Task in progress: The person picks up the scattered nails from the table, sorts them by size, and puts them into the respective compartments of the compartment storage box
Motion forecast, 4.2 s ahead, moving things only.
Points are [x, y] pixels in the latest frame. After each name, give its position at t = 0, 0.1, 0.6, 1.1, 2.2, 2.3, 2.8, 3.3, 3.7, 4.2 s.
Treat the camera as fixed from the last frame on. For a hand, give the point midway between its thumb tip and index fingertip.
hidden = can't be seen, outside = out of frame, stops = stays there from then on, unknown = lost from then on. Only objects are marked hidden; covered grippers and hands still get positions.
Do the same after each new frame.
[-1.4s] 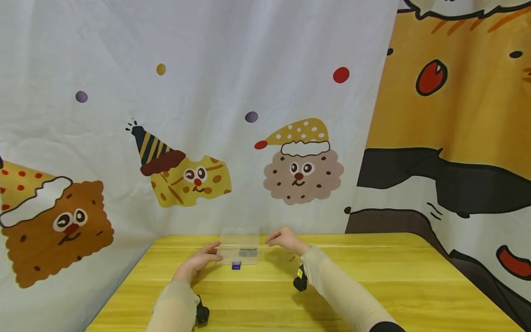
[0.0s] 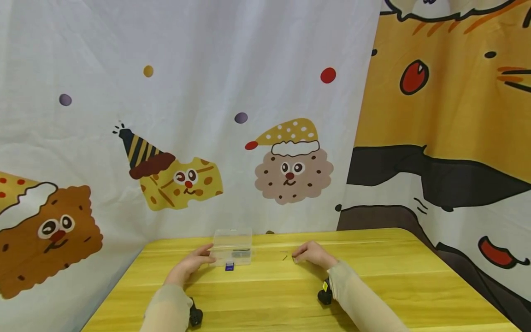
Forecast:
small metal nail: [295, 261] [295, 261] [293, 260] [293, 260] [294, 257] [293, 254] [289, 240] [286, 235] [278, 236] [265, 239]
right hand: [295, 259] [294, 260] [293, 260] [294, 259] [296, 256] [296, 253] [291, 240] [286, 235] [278, 237] [265, 240]

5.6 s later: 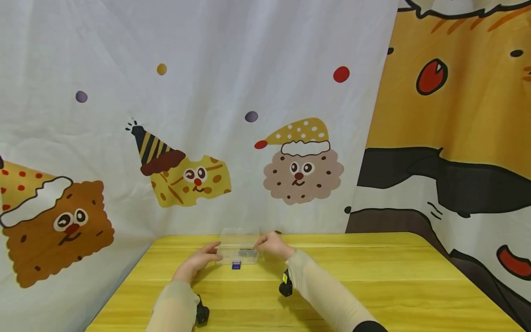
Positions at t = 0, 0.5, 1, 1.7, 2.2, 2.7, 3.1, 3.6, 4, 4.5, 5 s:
right hand: [255, 250] [254, 255] [254, 255] [273, 242] [288, 244] [293, 251] [296, 255] [295, 257] [295, 258] [295, 258] [294, 254]

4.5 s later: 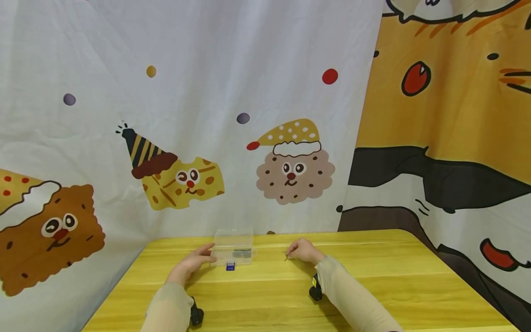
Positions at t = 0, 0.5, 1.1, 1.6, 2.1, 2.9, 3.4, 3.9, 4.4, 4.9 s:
long dark metal nail: [286, 258] [287, 252] [286, 234] [280, 230] [270, 232] [254, 242] [250, 248] [247, 250] [244, 250] hidden
right hand: [289, 258] [287, 253] [288, 235] [283, 230] [272, 234] [256, 245] [253, 250] [250, 253] [249, 254] [259, 245]

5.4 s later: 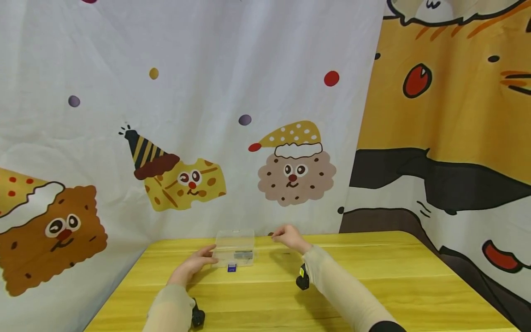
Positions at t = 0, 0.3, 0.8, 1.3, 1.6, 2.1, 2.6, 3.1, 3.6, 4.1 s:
thin metal nail: [290, 253] [290, 253] [290, 253] [290, 253] [290, 253] [289, 253] [289, 253] [289, 253] [284, 248] [279, 241]
right hand: [273, 240] [280, 240] [288, 245] [290, 251] [291, 253] [291, 255] [290, 256] [290, 256] [287, 249] [282, 243]

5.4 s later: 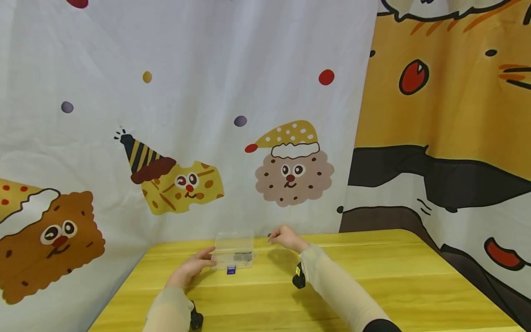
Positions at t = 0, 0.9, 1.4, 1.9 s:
thin metal nail: [268, 240] [257, 246] [250, 251] [246, 253]
right hand: [270, 242] [259, 247] [251, 253] [251, 259]

